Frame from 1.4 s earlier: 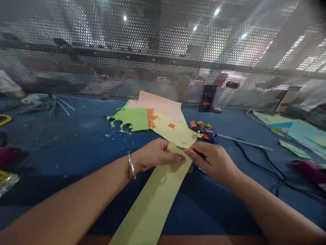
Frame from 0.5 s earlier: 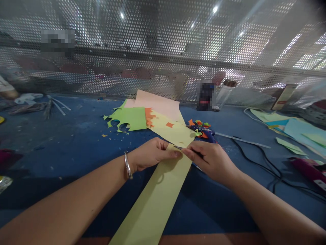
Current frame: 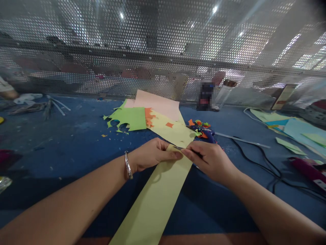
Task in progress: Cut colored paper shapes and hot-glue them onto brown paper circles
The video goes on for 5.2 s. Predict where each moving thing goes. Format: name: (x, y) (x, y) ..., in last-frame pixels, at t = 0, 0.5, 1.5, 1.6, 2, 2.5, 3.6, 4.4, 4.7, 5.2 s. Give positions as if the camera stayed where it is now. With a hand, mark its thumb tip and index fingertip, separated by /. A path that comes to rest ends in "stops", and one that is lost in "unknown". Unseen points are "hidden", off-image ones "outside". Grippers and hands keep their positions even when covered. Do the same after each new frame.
long pale yellow paper sheet: (154, 201) (155, 201) (154, 205) (154, 205) (153, 207) (151, 215) (127, 177) (128, 163) stops
dark thread snips: (185, 150) (185, 150) (184, 153) (185, 153) (185, 154) (185, 156) (188, 161) (184, 172) (184, 174) (183, 178)
thin yellow paper sliver: hidden hidden hidden hidden hidden hidden (162, 142) (166, 136) (171, 137) (183, 145)
left hand: (188, 157)/(175, 164) (188, 156)/(181, 164) (188, 159)/(179, 169) (189, 161)/(179, 169) (189, 161)/(179, 170) (190, 168)/(181, 171) (156, 137)/(153, 134) (161, 134)/(159, 136) (171, 131)/(165, 130) (185, 145)/(177, 143)
right hand: (184, 151)/(193, 161) (184, 150)/(192, 161) (183, 153)/(189, 162) (183, 153)/(189, 162) (182, 153)/(187, 162) (183, 154)/(193, 164) (179, 162)/(190, 171) (175, 174)/(186, 173) (173, 174)/(179, 172) (192, 149)/(184, 143)

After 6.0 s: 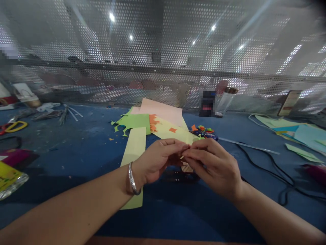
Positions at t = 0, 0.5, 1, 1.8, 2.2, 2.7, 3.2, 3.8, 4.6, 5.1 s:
thin yellow paper sliver: (184, 152) (185, 148) (186, 151) (187, 151) (188, 152) (180, 144) (175, 138) (171, 136) (173, 146) (174, 154)
thin blue paintbrush: hidden (201, 171) (201, 171) (201, 171) (201, 171) (201, 171) (196, 166) (192, 161) (187, 149) (188, 153)
left hand: (191, 144)/(189, 151) (190, 150)/(190, 156) (188, 154)/(189, 162) (188, 155)/(184, 164) (188, 156)/(186, 160) (185, 149)/(180, 140) (178, 141)/(176, 140) (175, 137)/(172, 136) (178, 149)/(176, 144) (179, 136)/(175, 151)
right hand: (190, 158)/(183, 156) (189, 149)/(186, 149) (186, 150)/(187, 149) (188, 147)/(188, 140) (187, 148)/(188, 141) (189, 147)/(190, 144) (197, 166)/(198, 169) (196, 162)/(194, 161) (196, 155)/(191, 153) (197, 158)/(191, 157)

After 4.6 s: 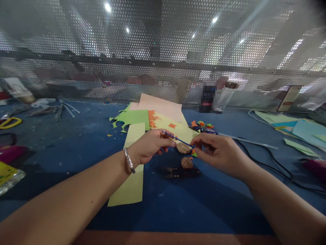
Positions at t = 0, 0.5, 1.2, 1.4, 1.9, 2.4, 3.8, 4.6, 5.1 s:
thin yellow paper sliver: (173, 141) (174, 149) (175, 155) (173, 156) (170, 150) (169, 144) (176, 153) stops
thin blue paintbrush: (187, 144) (188, 148) (190, 151) (190, 151) (190, 146) (195, 140) (197, 144) stops
left hand: (178, 144)/(176, 140) (179, 131)/(175, 146) (182, 148)/(176, 155) (180, 152)/(175, 156) (177, 143)/(172, 150) (174, 138)/(170, 145) (182, 149)/(178, 151) (181, 151)/(179, 149) (181, 142)/(177, 151)
right hand: (197, 150)/(191, 148) (197, 153)/(191, 153) (197, 155)/(192, 155) (197, 156)/(191, 156) (196, 148)/(191, 147) (203, 138)/(201, 142) (189, 143)/(194, 154) (192, 143)/(197, 154) (192, 144)/(196, 154)

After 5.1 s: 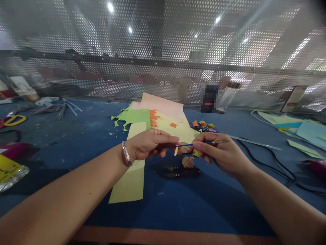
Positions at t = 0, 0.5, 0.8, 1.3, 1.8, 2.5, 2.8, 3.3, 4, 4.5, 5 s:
left hand: (182, 141)/(178, 150) (182, 142)/(179, 145) (182, 146)/(179, 147) (183, 144)/(177, 149) (184, 149)/(181, 149) (185, 148)/(186, 141) (185, 152)/(182, 146) (184, 155)/(178, 146) (183, 142)/(177, 141) (184, 151)/(178, 146) (185, 153)/(178, 148)
right hand: (193, 143)/(197, 153) (194, 139)/(198, 152) (193, 141)/(198, 154) (194, 143)/(198, 155) (193, 144)/(197, 155) (194, 141)/(198, 153) (192, 143)/(196, 155) (191, 145)/(194, 154) (191, 144)/(194, 154) (190, 147)/(191, 153) (188, 147)/(194, 157)

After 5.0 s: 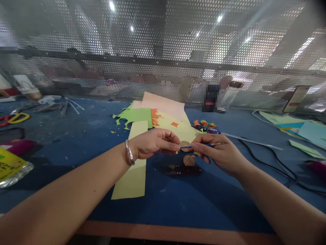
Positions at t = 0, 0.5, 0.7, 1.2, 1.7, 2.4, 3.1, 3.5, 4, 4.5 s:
thin yellow paper sliver: (177, 152) (179, 150) hidden hidden hidden hidden hidden hidden (172, 141) (175, 142)
thin blue paintbrush: (200, 146) (202, 145) (201, 144) (202, 144) (202, 143) (202, 144) (204, 142) (203, 143) (206, 136) (207, 138)
left hand: (186, 150)/(180, 146) (186, 151)/(181, 145) (186, 150)/(180, 144) (186, 150)/(182, 142) (185, 149)/(178, 140) (184, 148)/(178, 142) (183, 147)/(177, 141) (181, 149)/(177, 146) (175, 140)/(170, 136) (173, 140)/(173, 133)
right hand: (190, 144)/(196, 155) (191, 145)/(193, 152) (191, 146)/(193, 152) (192, 143)/(197, 153) (193, 142)/(198, 151) (192, 143)/(196, 153) (194, 140)/(199, 152) (193, 140)/(194, 150) (202, 131)/(203, 142) (202, 132)/(201, 143)

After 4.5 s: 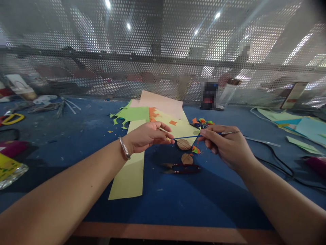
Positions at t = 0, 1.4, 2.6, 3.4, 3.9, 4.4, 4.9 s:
thin blue paintbrush: (204, 135) (204, 136) (206, 135) (204, 136) (204, 135) (198, 147) (190, 170)
left hand: (170, 138)/(171, 132) (172, 140)/(173, 131) (174, 143)/(175, 142) (173, 137)/(171, 132) (173, 137)/(172, 133) (174, 134)/(170, 131) (176, 140)/(172, 133)
right hand: (199, 129)/(199, 141) (198, 131)/(199, 142) (202, 129)/(204, 141) (199, 131)/(201, 142) (199, 131)/(202, 143) (187, 147)/(191, 154) (193, 147)/(191, 149)

